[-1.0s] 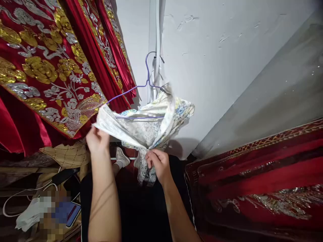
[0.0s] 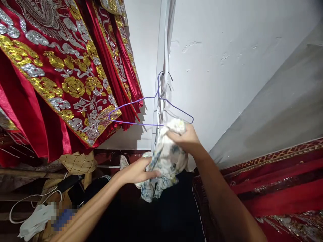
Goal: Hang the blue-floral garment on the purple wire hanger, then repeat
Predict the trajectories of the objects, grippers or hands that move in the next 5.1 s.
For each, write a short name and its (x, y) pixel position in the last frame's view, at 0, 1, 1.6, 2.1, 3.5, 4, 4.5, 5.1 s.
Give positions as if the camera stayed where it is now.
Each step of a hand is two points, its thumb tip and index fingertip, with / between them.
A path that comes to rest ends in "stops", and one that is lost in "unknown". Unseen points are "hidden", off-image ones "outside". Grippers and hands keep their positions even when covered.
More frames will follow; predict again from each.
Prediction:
blue-floral white garment: (165, 158) (153, 153) (171, 146) (161, 150) (146, 143) (158, 150) (151, 154) (162, 142)
purple wire hanger: (157, 99) (161, 99) (160, 95) (129, 107) (180, 87) (168, 100) stops
left hand: (160, 170)/(159, 167) (128, 119)/(136, 112) (131, 108)/(127, 116) (132, 103)/(127, 103) (116, 128)/(128, 129) (147, 164)/(146, 159) (139, 168)/(136, 162) (164, 182)/(166, 185)
right hand: (166, 134)/(168, 133) (176, 131)/(173, 126) (205, 107)/(194, 115) (151, 121)/(148, 121) (179, 124)/(188, 98) (179, 152)/(176, 140) (161, 169)/(160, 182) (166, 150)/(164, 159)

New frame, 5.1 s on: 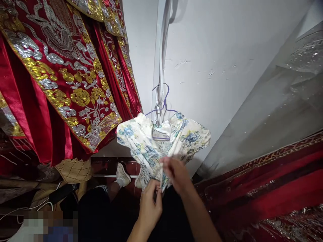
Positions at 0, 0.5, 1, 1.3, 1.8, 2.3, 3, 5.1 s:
blue-floral white garment: (159, 148) (160, 151) (156, 149) (158, 150) (155, 183) (157, 175) (148, 163) (178, 178)
purple wire hanger: (165, 110) (165, 110) (165, 110) (165, 110) (165, 110) (165, 110) (171, 109) (165, 115)
left hand: (161, 188)/(164, 192) (157, 161)/(161, 154) (121, 117)/(123, 117) (121, 152)/(121, 156) (147, 163)/(150, 162) (147, 171)/(148, 181) (127, 141)/(124, 146) (142, 122)/(144, 111)
right hand: (163, 156)/(161, 165) (167, 128)/(161, 135) (164, 150)/(163, 161) (163, 166)/(161, 179) (167, 166)/(157, 173) (159, 157)/(162, 158) (179, 136)/(177, 141) (199, 166)/(177, 160)

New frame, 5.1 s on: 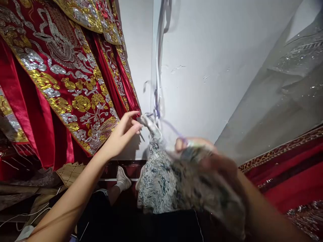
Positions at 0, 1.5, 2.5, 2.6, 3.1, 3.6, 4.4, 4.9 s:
blue-floral white garment: (174, 178) (146, 156) (145, 153) (145, 153) (147, 154) (151, 149) (148, 150) (158, 157)
purple wire hanger: (160, 118) (152, 101) (153, 112) stops
left hand: (140, 125)/(142, 115) (103, 128)/(108, 126) (140, 174)/(140, 170) (141, 176)/(142, 172) (136, 175)/(130, 169) (152, 177)/(153, 179) (117, 121)/(119, 120) (126, 159)/(128, 159)
right hand: (192, 166)/(173, 161) (180, 107)/(179, 108) (159, 165)/(154, 178) (157, 166)/(155, 176) (160, 173)/(161, 182) (161, 134)/(160, 140) (153, 148)/(152, 154) (157, 176)/(157, 186)

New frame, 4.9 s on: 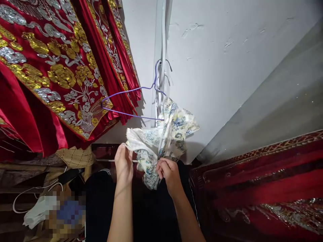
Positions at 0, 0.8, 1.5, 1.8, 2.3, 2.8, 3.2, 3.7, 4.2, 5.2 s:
blue-floral white garment: (159, 143) (160, 167) (150, 151) (153, 141) (165, 139) (161, 138) (162, 139) (150, 193) (154, 138) (150, 142)
purple wire hanger: (153, 89) (153, 89) (158, 90) (155, 88) (157, 85) (154, 88) (128, 100) (159, 134) (180, 81) (166, 89)
left hand: (125, 144)/(127, 144) (151, 169)/(146, 171) (121, 120)/(125, 117) (118, 108)/(124, 103) (119, 95)/(121, 93) (131, 101)/(132, 99) (132, 101)/(127, 110) (180, 131)/(174, 128) (123, 135)/(134, 133) (144, 163)/(136, 155)
right hand: (158, 162)/(157, 172) (166, 145)/(162, 142) (174, 133)/(165, 130) (192, 121)/(192, 100) unknown

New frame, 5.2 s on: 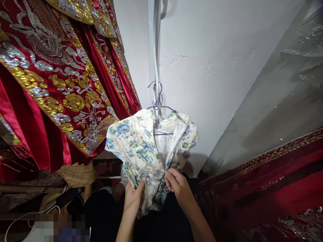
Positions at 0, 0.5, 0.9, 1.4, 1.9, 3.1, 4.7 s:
blue-floral white garment: (150, 155) (160, 145) (156, 146) (158, 149) (156, 140) (166, 173) (147, 156)
left hand: (145, 177)/(137, 170) (161, 177)/(161, 182) (168, 177)/(166, 183) (159, 120)/(159, 120) (113, 138)/(113, 136) (153, 171)/(147, 179) (127, 131)/(128, 133)
right hand: (166, 170)/(167, 182) (163, 173)/(162, 182) (165, 117)/(163, 123) (160, 125)/(158, 131) (160, 154)/(158, 162) (171, 150)/(172, 152) (175, 139)/(175, 142)

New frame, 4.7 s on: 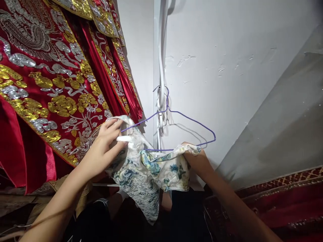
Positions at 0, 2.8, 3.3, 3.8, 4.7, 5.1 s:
blue-floral white garment: (149, 171) (105, 218) (148, 166) (139, 167) (151, 158) (152, 156)
purple wire hanger: (167, 113) (124, 146) (161, 108) (158, 112) stops
left hand: (125, 141)/(127, 143) (156, 147)/(164, 149) (126, 183)/(132, 175) (141, 204)/(141, 194) (170, 206)/(168, 198) (162, 202)/(164, 203)
right hand: (182, 151)/(182, 154) (159, 166)/(159, 137) (188, 140)/(190, 116) unknown

